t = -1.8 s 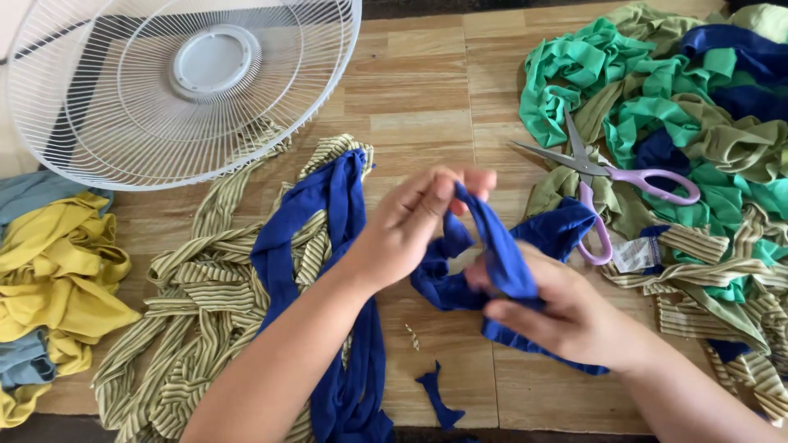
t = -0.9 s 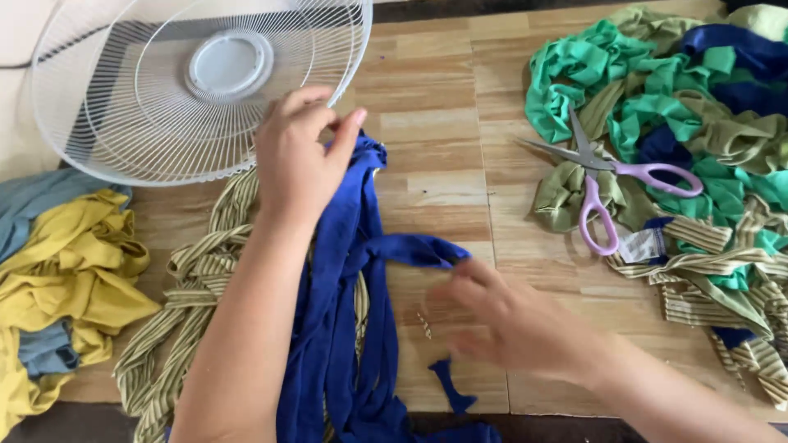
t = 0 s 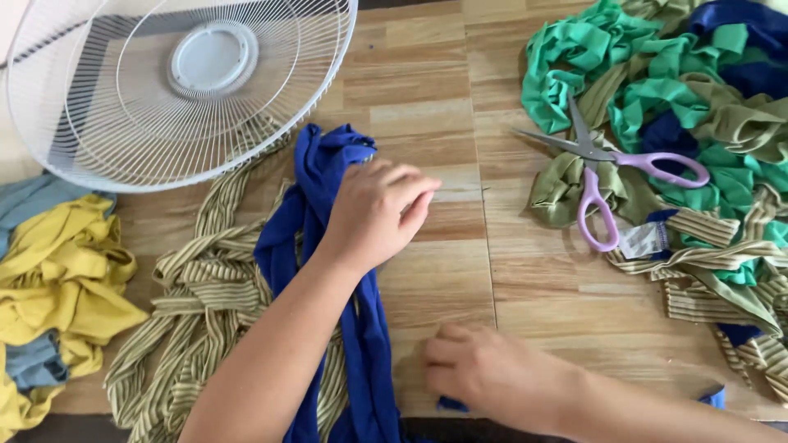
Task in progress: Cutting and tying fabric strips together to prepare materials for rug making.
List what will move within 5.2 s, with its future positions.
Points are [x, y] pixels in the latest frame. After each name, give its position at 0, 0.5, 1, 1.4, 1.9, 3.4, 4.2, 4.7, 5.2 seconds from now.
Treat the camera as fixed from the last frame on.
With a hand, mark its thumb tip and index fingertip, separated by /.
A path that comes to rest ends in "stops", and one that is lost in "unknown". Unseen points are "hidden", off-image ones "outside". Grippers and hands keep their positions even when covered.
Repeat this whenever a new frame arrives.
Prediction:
wide blue fabric strip: [739, 21] [750, 13] [727, 50] [488, 148] [489, 201] [487, 257] [485, 275] [485, 275] [474, 282]
crumpled dark blue fabric: [754, 78] [754, 78] [754, 78] [754, 78] [717, 113] [702, 117] [557, 172] [640, 157] [613, 182]
green fabric strip: hidden hidden hidden hidden hidden hidden [516, 304] [465, 220] [687, 138]
small bow-shaped blue scrap: [453, 402] [601, 333] stops
left hand: [424, 193]/[433, 186] [435, 199]/[443, 192] [523, 229]/[553, 185] [413, 143]/[451, 150] [448, 171]/[448, 181] [430, 203]/[465, 137] [463, 204]/[487, 153] [416, 151]/[432, 116] [469, 190]/[474, 176]
right hand: [447, 390]/[440, 385] [742, 93]/[741, 41] [717, 57]/[712, 48] [566, 127]/[587, 151] [731, 110]/[773, 90] [699, 134]/[727, 105] [606, 164]/[587, 116] [523, 193]/[526, 131] outside

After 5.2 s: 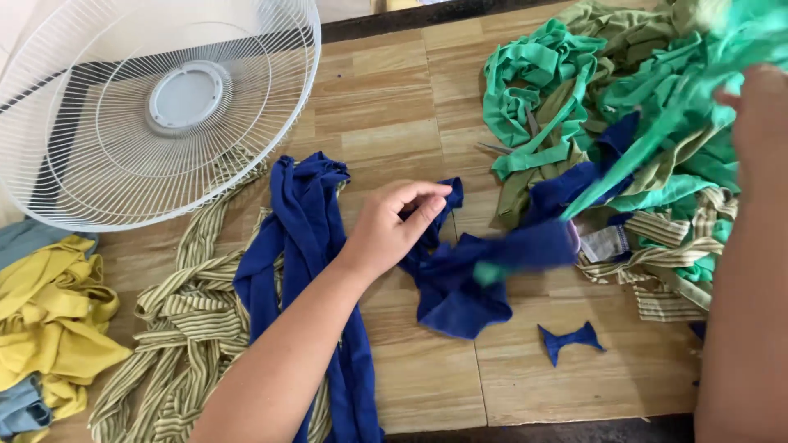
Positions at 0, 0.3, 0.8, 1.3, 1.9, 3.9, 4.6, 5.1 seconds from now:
purple-handled scissors: [571, 231] [571, 231] [571, 231] [571, 231] hidden [677, 127] [418, 196] [382, 211]
wide blue fabric strip: [449, 295] [443, 289] [437, 284] [437, 290] [451, 292] [447, 305] stops
crumpled dark blue fabric: [573, 191] [592, 163] [657, 116] [639, 126] stops
green fabric strip: [646, 141] [687, 118] hidden hidden hidden hidden hidden hidden
olive green fabric piece: [532, 185] [532, 185] [532, 185] [532, 185] [545, 150] [496, 151] stops
left hand: [441, 207]/[445, 193] [436, 229]/[423, 189] [425, 202]/[415, 166] [420, 205]/[414, 188] [465, 236]/[454, 231] [543, 159]/[570, 125] [394, 167]/[416, 140] [319, 170]/[334, 139]
right hand: [734, 82]/[732, 68] [527, 229]/[506, 173] [713, 91]/[718, 51] [615, 151]/[622, 112] [530, 178]/[553, 160] outside [580, 198]/[611, 163] [429, 254]/[439, 208]

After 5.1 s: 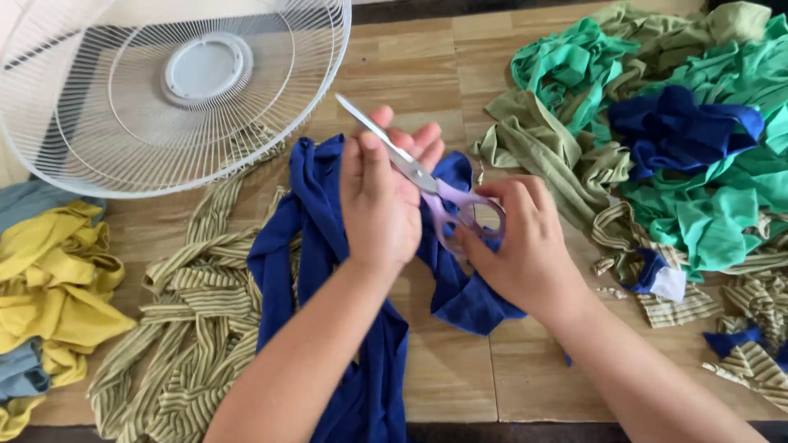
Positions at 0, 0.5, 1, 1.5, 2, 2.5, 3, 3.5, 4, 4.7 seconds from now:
purple-handled scissors: [427, 185] [387, 166] [459, 189] [582, 172] [572, 173] [612, 154] [574, 200] [639, 175] [702, 161] [650, 176]
wide blue fabric strip: [462, 289] [462, 289] [462, 289] [508, 279] [493, 261] [487, 260] [457, 205] [499, 235] [501, 245] [494, 231]
left hand: [369, 138]/[383, 109] [322, 121]/[329, 89] [408, 149]/[416, 123] [516, 256]/[505, 239] [503, 232]/[503, 190] [504, 250]/[517, 214] [458, 180]/[451, 160] [524, 226]/[496, 238] [420, 343]/[474, 339] [527, 236]/[517, 205]
right hand: [464, 234]/[479, 188] [575, 163]/[600, 156] [495, 243]/[496, 211] [551, 229]/[562, 208] [523, 237]/[535, 211] [548, 229]/[551, 205] [531, 273]/[526, 238] [536, 226]/[563, 215] [591, 184]/[612, 186] [549, 217]/[571, 207]

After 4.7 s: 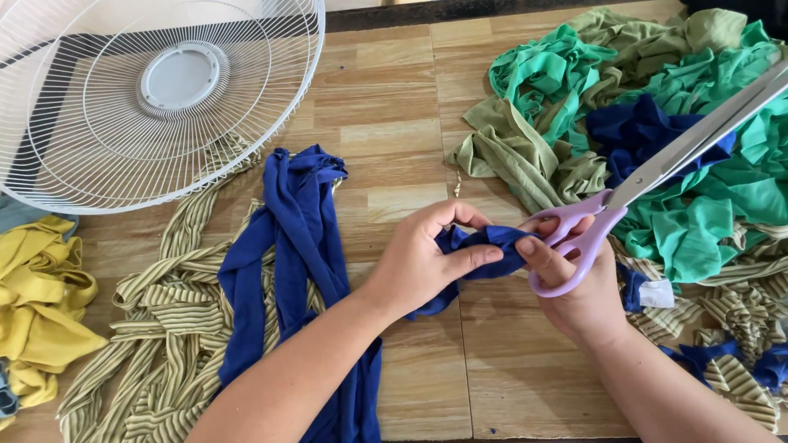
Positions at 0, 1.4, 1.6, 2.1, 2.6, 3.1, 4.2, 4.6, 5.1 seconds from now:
purple-handled scissors: [622, 197] [630, 177] [611, 189] [621, 176] [573, 185] [595, 175] [458, 251] [470, 242] [461, 252]
wide blue fabric strip: [468, 252] [461, 280] [473, 264] [477, 283] [461, 294] [463, 261] [399, 240] [409, 246] [395, 240]
left hand: [500, 259]/[490, 226] [482, 226]/[473, 198] [523, 272]/[508, 223] [508, 271]/[503, 250] [504, 280]/[490, 283] [481, 256]/[467, 268] [408, 167]/[412, 166] [425, 180]/[428, 179] [390, 160]/[400, 167]
right hand: [524, 237]/[547, 227] [533, 222]/[556, 212] [514, 236]/[539, 228] [520, 231]/[546, 215] [504, 258]/[520, 233] [515, 233]/[534, 226] [468, 306]/[455, 299] [466, 294]/[469, 290] [463, 310]/[472, 301]

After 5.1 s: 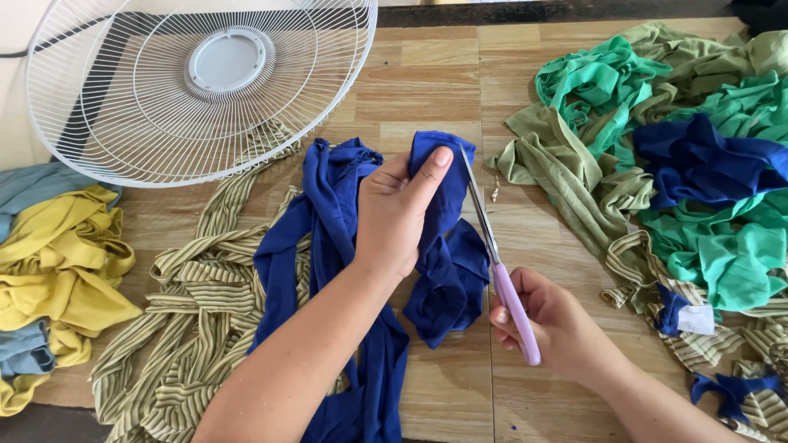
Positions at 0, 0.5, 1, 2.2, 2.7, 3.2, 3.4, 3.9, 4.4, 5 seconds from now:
purple-handled scissors: [495, 258] [507, 264] [515, 262] [530, 259] [535, 257] [538, 261] [540, 266] [544, 269] [550, 271] [482, 213]
wide blue fabric strip: [443, 240] [447, 243] [445, 245] [440, 250] [439, 256] [441, 263] [444, 266] [446, 273] [447, 278] [432, 273]
left hand: [441, 160]/[449, 167] [453, 167]/[460, 175] [454, 169]/[459, 179] [456, 182]/[458, 192] [457, 191]/[461, 193] [458, 206]/[461, 207] [466, 218]/[467, 219] [471, 236]/[470, 234] [468, 248]/[474, 240] [420, 153]/[428, 156]
right hand: [493, 316]/[502, 308] [503, 326]/[509, 315] [512, 318]/[528, 319] [536, 315]/[556, 315] [541, 313]/[565, 315] [548, 321]/[569, 315] [547, 321]/[566, 317] [558, 321]/[579, 317] [562, 323]/[581, 321] [481, 267]/[505, 237]

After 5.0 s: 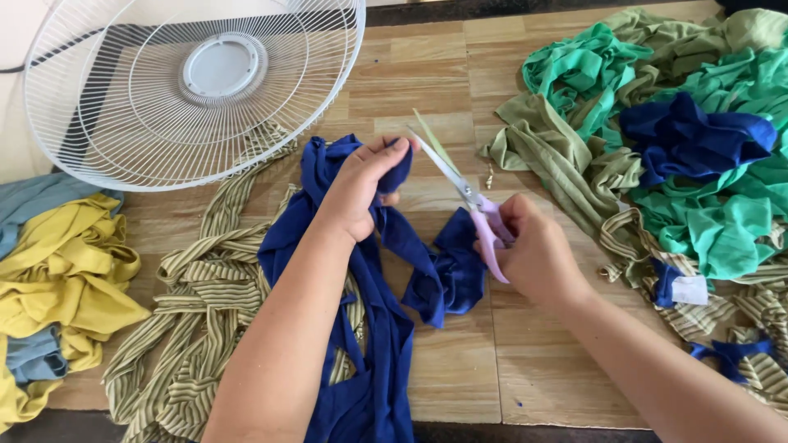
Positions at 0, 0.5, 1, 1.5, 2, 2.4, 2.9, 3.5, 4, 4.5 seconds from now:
purple-handled scissors: [472, 199] [653, 165] [606, 173] [648, 157] [638, 163] [639, 161] [622, 160] [629, 180] [627, 180] [688, 162]
wide blue fabric strip: [425, 258] [405, 267] [452, 267] [511, 225] [527, 253] [525, 251] [521, 271] [459, 221] [491, 255] [482, 240]
left hand: [407, 143]/[415, 145] [340, 116]/[347, 116] [438, 159]/[417, 118] [459, 201]/[478, 175] [514, 267]/[539, 214] [514, 250]/[522, 193] [511, 267]/[526, 206] [471, 205]/[448, 218] [504, 240]/[481, 213] [427, 226]/[435, 221]
right hand: [474, 252]/[496, 222] [622, 227]/[665, 207] [548, 249]/[550, 216] [587, 240]/[581, 202] [574, 250]/[568, 224] [571, 241]/[569, 218] [564, 251]/[564, 222] [534, 251]/[538, 223] [538, 254]/[553, 221] [584, 221]/[603, 199]

